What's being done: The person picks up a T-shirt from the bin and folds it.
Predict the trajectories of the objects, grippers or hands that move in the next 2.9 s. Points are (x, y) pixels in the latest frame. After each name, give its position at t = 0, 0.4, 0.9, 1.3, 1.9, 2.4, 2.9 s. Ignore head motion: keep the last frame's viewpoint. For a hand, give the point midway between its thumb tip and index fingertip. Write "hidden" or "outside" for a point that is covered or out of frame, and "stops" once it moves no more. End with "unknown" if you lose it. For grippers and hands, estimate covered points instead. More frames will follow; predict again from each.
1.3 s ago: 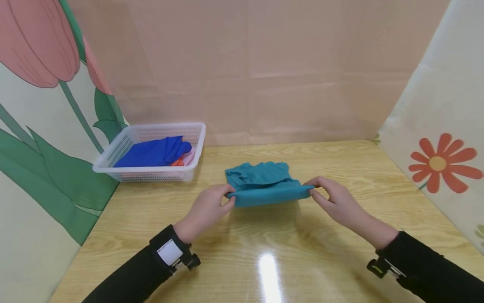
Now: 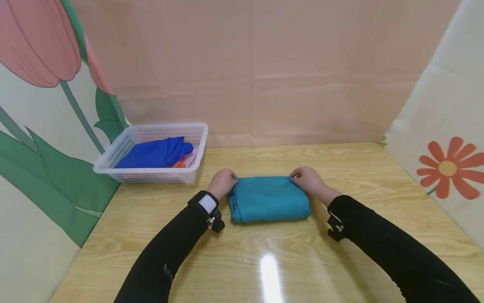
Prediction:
teal T-shirt: (269, 199) (268, 200) (268, 200) (267, 201) (264, 196) (259, 185) (259, 177)
left hand: (250, 181) (245, 180) (259, 199) (264, 227) (259, 222) (255, 205) (255, 197)
right hand: (303, 179) (307, 176) (306, 204) (308, 229) (299, 226) unknown

